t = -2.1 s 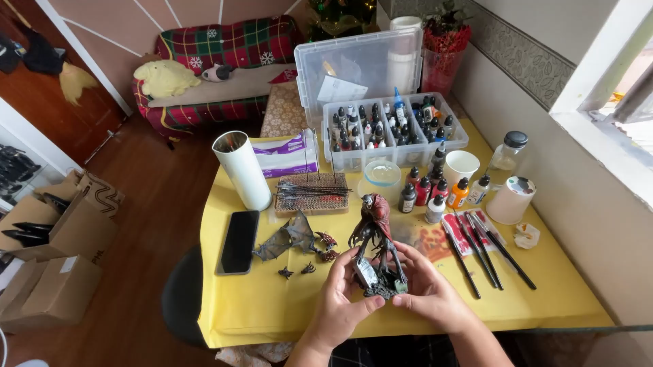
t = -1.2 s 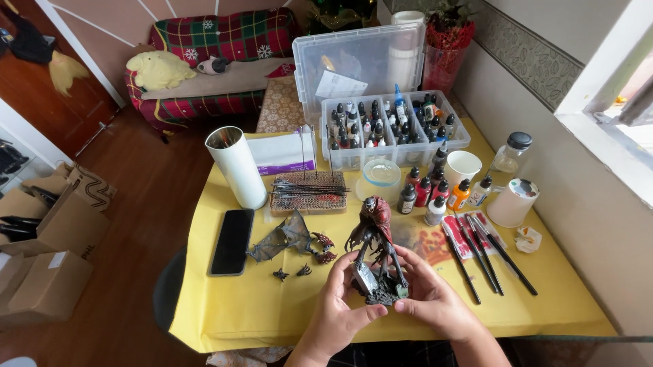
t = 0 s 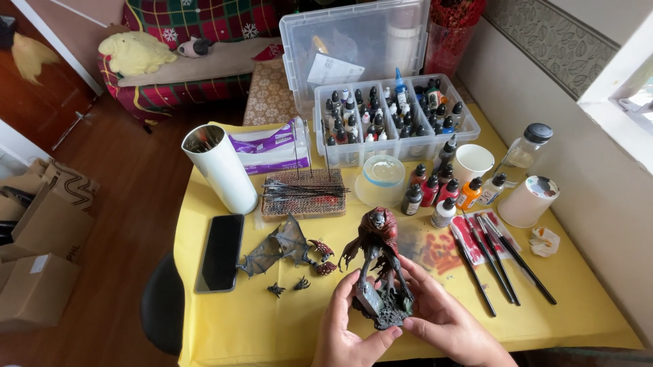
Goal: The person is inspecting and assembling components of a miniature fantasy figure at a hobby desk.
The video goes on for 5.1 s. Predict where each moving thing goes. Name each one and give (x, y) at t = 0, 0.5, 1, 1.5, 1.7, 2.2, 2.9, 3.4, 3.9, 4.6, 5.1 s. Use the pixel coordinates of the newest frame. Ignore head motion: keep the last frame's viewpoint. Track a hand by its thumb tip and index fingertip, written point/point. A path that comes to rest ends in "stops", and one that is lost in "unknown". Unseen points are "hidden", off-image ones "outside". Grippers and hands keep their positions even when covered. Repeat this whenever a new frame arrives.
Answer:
red-cloaked monster figure on base: (380, 269) (366, 251) (373, 260) (377, 269) (372, 257) (360, 246) (345, 237) (343, 237) (343, 237) (349, 238) (351, 238)
left hand: (399, 329)/(359, 272) (381, 314)/(343, 256) (371, 336)/(346, 257) (369, 349)/(351, 263) (384, 328)/(346, 260) (382, 311)/(338, 253) (371, 290)/(322, 248) (369, 282)/(321, 255) (365, 277)/(325, 257) (373, 281)/(330, 257) (372, 284)/(333, 258)
right hand: (403, 321)/(396, 257) (432, 316)/(407, 259) (433, 314)/(407, 260) (434, 318)/(405, 262) (431, 315)/(405, 262) (432, 315)/(405, 262) (434, 316)/(404, 263) (433, 317)/(403, 264) (433, 318)/(403, 265) (398, 287)/(387, 269) (382, 282)/(372, 276)

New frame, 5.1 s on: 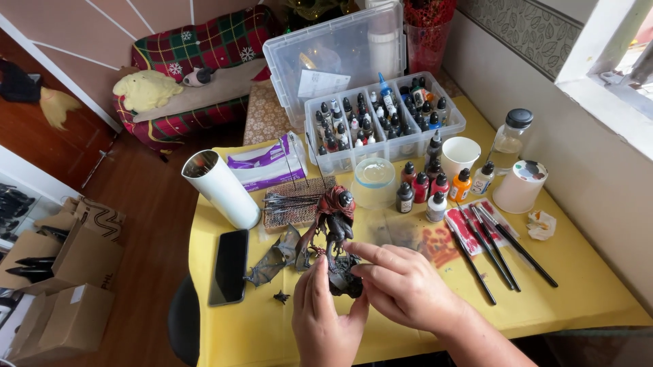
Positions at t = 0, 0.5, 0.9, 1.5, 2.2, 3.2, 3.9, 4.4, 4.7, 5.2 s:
red-cloaked monster figure on base: (338, 240) (334, 240) (342, 240) (348, 243) (349, 242) (339, 241) (344, 248) (347, 247) (348, 247) (356, 239)
left hand: (363, 281)/(321, 260) (359, 281)/(316, 258) (368, 281)/(325, 260) (376, 282)/(333, 264) (376, 283)/(333, 262) (356, 296)/(318, 250) (346, 310)/(323, 249) (341, 303)/(325, 242) (339, 301)/(326, 242) (343, 284)/(337, 245)
right hand: (366, 277)/(357, 273) (377, 269)/(363, 262) (369, 263)/(351, 247) (383, 258)/(358, 246) (385, 256)/(357, 244) (400, 256)/(371, 249) (379, 302)/(364, 249) (373, 307)/(371, 245) (371, 309)/(374, 245) (372, 302)/(386, 239)

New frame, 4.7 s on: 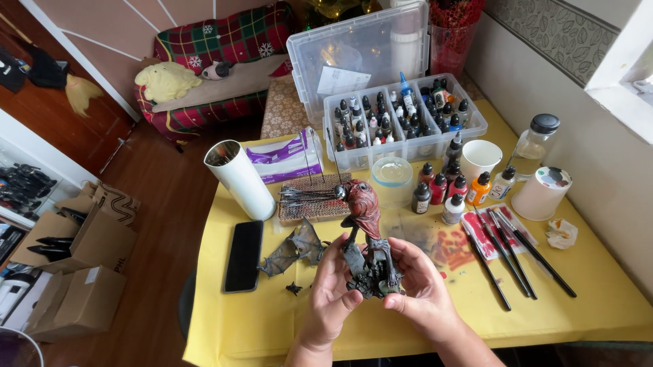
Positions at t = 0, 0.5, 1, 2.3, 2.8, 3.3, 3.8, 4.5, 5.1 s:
red-cloaked monster figure on base: (367, 241) (375, 234) (378, 233) (376, 236) (374, 243) (375, 243) (377, 238) (374, 234) (381, 242)
left hand: (358, 292)/(345, 235) (361, 277)/(355, 238) (383, 275)/(372, 235) (357, 276)/(382, 252) (353, 283)/(384, 256) (353, 282)/(381, 254) (358, 280)/(382, 255) (373, 277)/(368, 229) (398, 279)/(362, 238)
right hand: (387, 303)/(392, 242) (388, 297)/(404, 236) (381, 296)/(409, 242) (412, 278)/(399, 242) (409, 301)/(408, 241) (410, 301)/(409, 239) (414, 285)/(406, 238) (429, 255)/(400, 237) (403, 276)/(403, 236)

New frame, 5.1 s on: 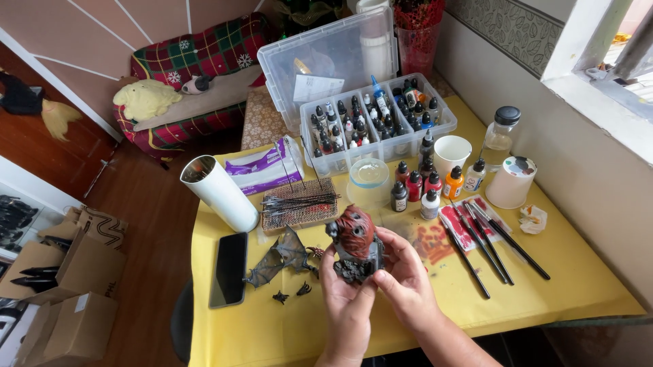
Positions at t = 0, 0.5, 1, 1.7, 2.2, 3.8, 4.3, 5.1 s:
red-cloaked monster figure on base: (355, 243) (367, 245) (362, 247) (369, 222) (368, 225) (361, 232) stops
left hand: (375, 277)/(339, 241) (352, 279)/(343, 256) (337, 257)/(342, 266) (347, 234)/(355, 238) (349, 233)/(347, 252) (366, 325)/(357, 332) (370, 325)/(361, 329) (303, 305)/(304, 302)
right hand: (379, 274)/(378, 235) (388, 262)/(383, 232) (382, 258)/(376, 234) (384, 227)/(380, 227) (380, 232)/(379, 229) unknown

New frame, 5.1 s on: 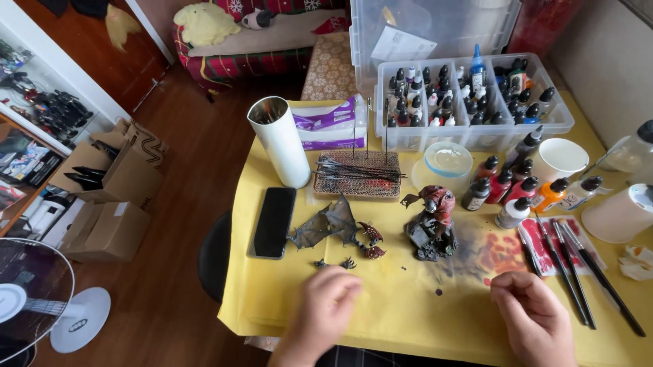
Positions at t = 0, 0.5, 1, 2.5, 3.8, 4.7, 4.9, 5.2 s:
small dark claw piece: (320, 263) (325, 267) (371, 288) (459, 282) (445, 290) (439, 297) stops
red armored arm piece: (372, 252) (372, 252) (372, 252) (376, 254) (403, 285) (418, 286) (416, 286) (397, 277)
left hand: (356, 286)/(358, 284) (318, 271)/(320, 261) (366, 287)/(361, 284) (382, 264)/(376, 249) (414, 297)/(407, 274) (427, 300)/(416, 269) (417, 293)/(408, 269) (393, 283)/(386, 261)
right hand: (497, 290)/(494, 287) (490, 295)/(489, 287) (468, 298)/(466, 296) (468, 293)/(467, 271) (450, 305)/(456, 283) (450, 309)/(448, 291) stops

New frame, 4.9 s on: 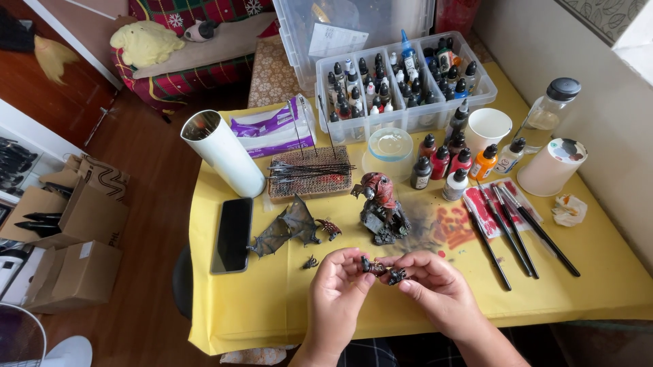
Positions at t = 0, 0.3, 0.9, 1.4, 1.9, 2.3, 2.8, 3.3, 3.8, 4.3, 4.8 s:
small dark claw piece: (397, 275) (398, 275) (353, 261) (344, 254) (335, 247) (335, 247) (335, 247) (335, 247) (335, 247) hidden hidden
small dark claw piece: (310, 263) (310, 263) (310, 263) (318, 267) (326, 271) (366, 277) (364, 279) (368, 278) (359, 273) (354, 269) (350, 273)
red armored arm piece: (374, 268) (357, 263) (266, 256) (271, 260) (293, 263) (338, 269) (347, 270) (351, 274) (344, 265) (336, 258) (337, 261)
left hand: (372, 275)/(361, 254) (351, 270)/(341, 251) (259, 263)/(250, 246) (263, 266)/(258, 249) (285, 265)/(281, 250) (328, 268)/(327, 254) (342, 275)/(338, 258) (346, 277)/(345, 263) (343, 273)/(338, 252) (332, 266)/(330, 247) (336, 266)/(335, 251)
right hand: (404, 286)/(400, 268) (402, 287)/(402, 269) (354, 264)/(354, 256) (304, 269)/(303, 263) (330, 274)/(326, 268) (366, 286)/(367, 276) (363, 290)/(365, 266) (367, 288)/(368, 270) (357, 282)/(362, 262) (360, 282)/(365, 268) (356, 277)/(355, 269)

